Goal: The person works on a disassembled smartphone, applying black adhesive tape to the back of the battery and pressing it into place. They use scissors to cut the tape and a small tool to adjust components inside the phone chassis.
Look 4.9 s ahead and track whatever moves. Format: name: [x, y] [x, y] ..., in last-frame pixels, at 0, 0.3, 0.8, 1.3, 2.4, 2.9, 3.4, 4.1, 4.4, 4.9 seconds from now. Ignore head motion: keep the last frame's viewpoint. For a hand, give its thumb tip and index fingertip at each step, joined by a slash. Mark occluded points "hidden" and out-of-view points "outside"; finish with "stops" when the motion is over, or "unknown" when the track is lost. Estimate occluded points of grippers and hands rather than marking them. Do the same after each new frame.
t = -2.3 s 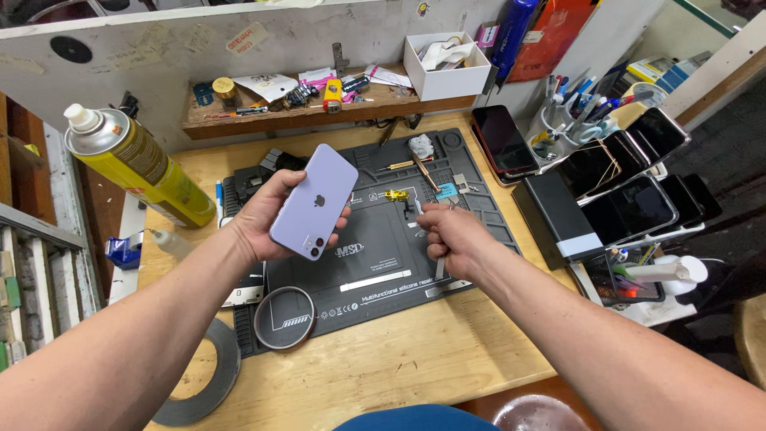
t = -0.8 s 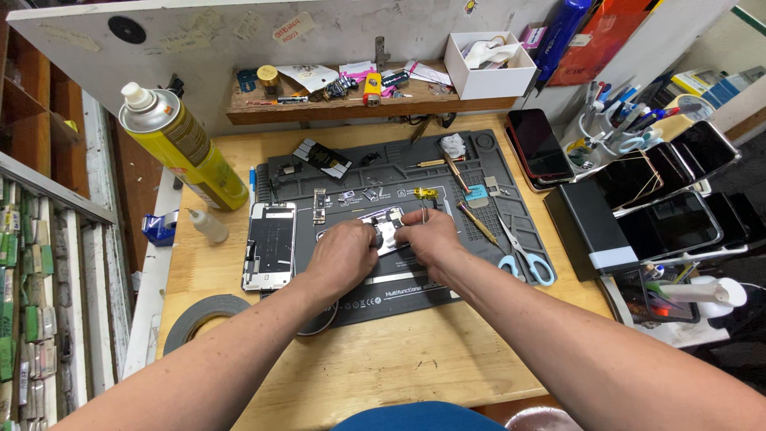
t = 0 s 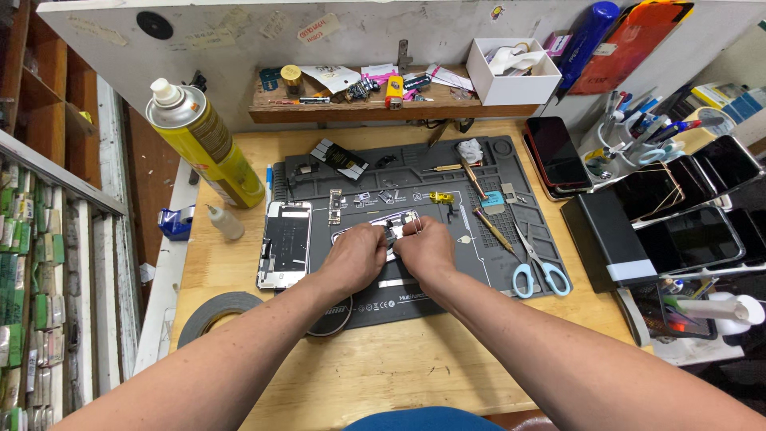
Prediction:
metal tweezers: [410, 232] [410, 231] [405, 233] [419, 230] [403, 247] [392, 257] hidden hidden hidden hidden
right hand: [398, 246]/[406, 234] [406, 239]/[408, 230] [396, 245]/[402, 231] [405, 233]/[415, 230] [401, 258]/[402, 243] [400, 267]/[396, 257] stops

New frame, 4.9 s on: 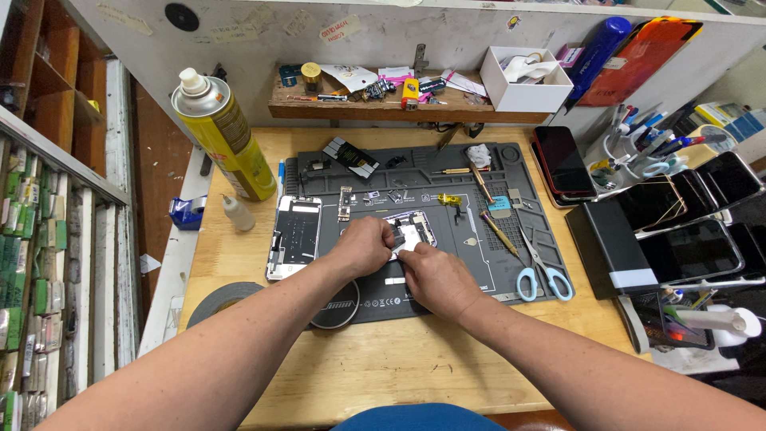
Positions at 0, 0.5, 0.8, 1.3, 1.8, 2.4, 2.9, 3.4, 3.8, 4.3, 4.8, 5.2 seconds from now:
purple smartphone chassis: [403, 232] [403, 234] [402, 233] [401, 232] [401, 232] [401, 231] [401, 232] [400, 231] [399, 237] [390, 235] stops
metal tweezers: hidden hidden hidden hidden hidden [399, 252] [401, 255] [431, 234] [455, 217] [429, 235] [447, 237] [460, 239]
left hand: [385, 253]/[389, 249] [385, 252]/[391, 249] [385, 253]/[389, 251] [385, 253]/[390, 251] [386, 253]/[390, 249] [385, 253]/[389, 250] [385, 252]/[389, 249] [385, 254]/[389, 250] [382, 251]/[390, 248] [378, 261]/[395, 249] [379, 273]/[389, 259] [394, 280]/[396, 253]
right hand: [407, 268]/[402, 257] [410, 264]/[403, 257] [412, 260]/[404, 252] [407, 263]/[401, 253] [410, 263]/[403, 254] [412, 261]/[406, 248] [406, 263]/[402, 248] [408, 262]/[404, 252] [442, 240]/[440, 227] [433, 240]/[432, 230] [418, 255]/[413, 250] [452, 223]/[445, 228]

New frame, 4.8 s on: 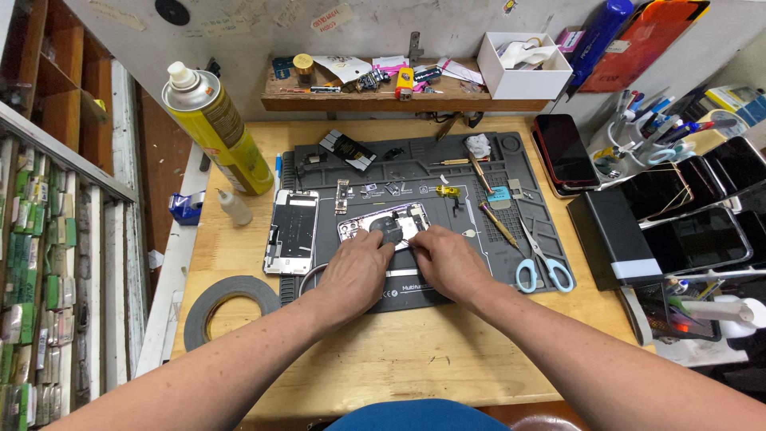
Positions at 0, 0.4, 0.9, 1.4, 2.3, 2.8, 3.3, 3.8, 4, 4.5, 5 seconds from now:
metal tweezers: [446, 230] [459, 232] [426, 217] [426, 214] [440, 211] [450, 224] [428, 222] [428, 224] [426, 224] [402, 205] [404, 212]
left hand: [376, 267]/[387, 253] [391, 274]/[394, 247] [379, 268]/[380, 265] [375, 268]/[376, 268] [391, 273]/[393, 245] [422, 272]/[400, 241] [424, 271]/[398, 235] [413, 252]/[387, 215] [406, 246]/[387, 216] [379, 252]/[363, 226] [375, 259]/[349, 236]
right hand: [416, 249]/[411, 243] [451, 216]/[445, 221] [417, 209]/[421, 214] [417, 206]/[422, 212] [434, 201]/[438, 205] [456, 195]/[453, 197] [432, 223]/[428, 216] [431, 229]/[427, 220] [428, 229]/[425, 219] [402, 214]/[399, 201] [404, 217]/[405, 210]

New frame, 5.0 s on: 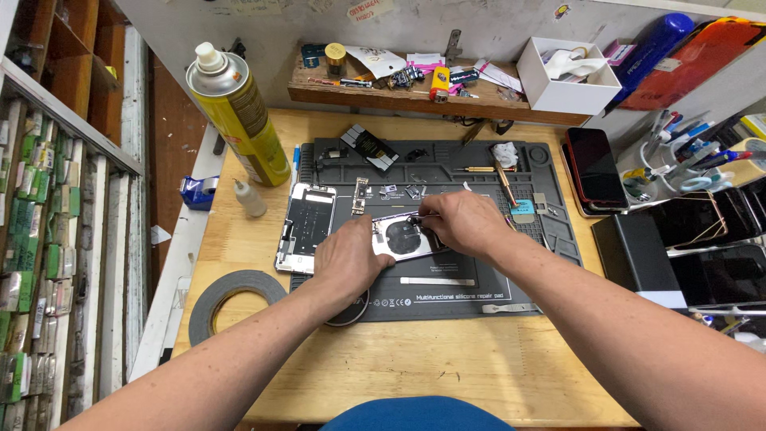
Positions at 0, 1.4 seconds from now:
left hand: [392, 263]/[367, 236] [410, 260]/[395, 232]
right hand: [424, 222]/[425, 214] [427, 259]/[417, 199]

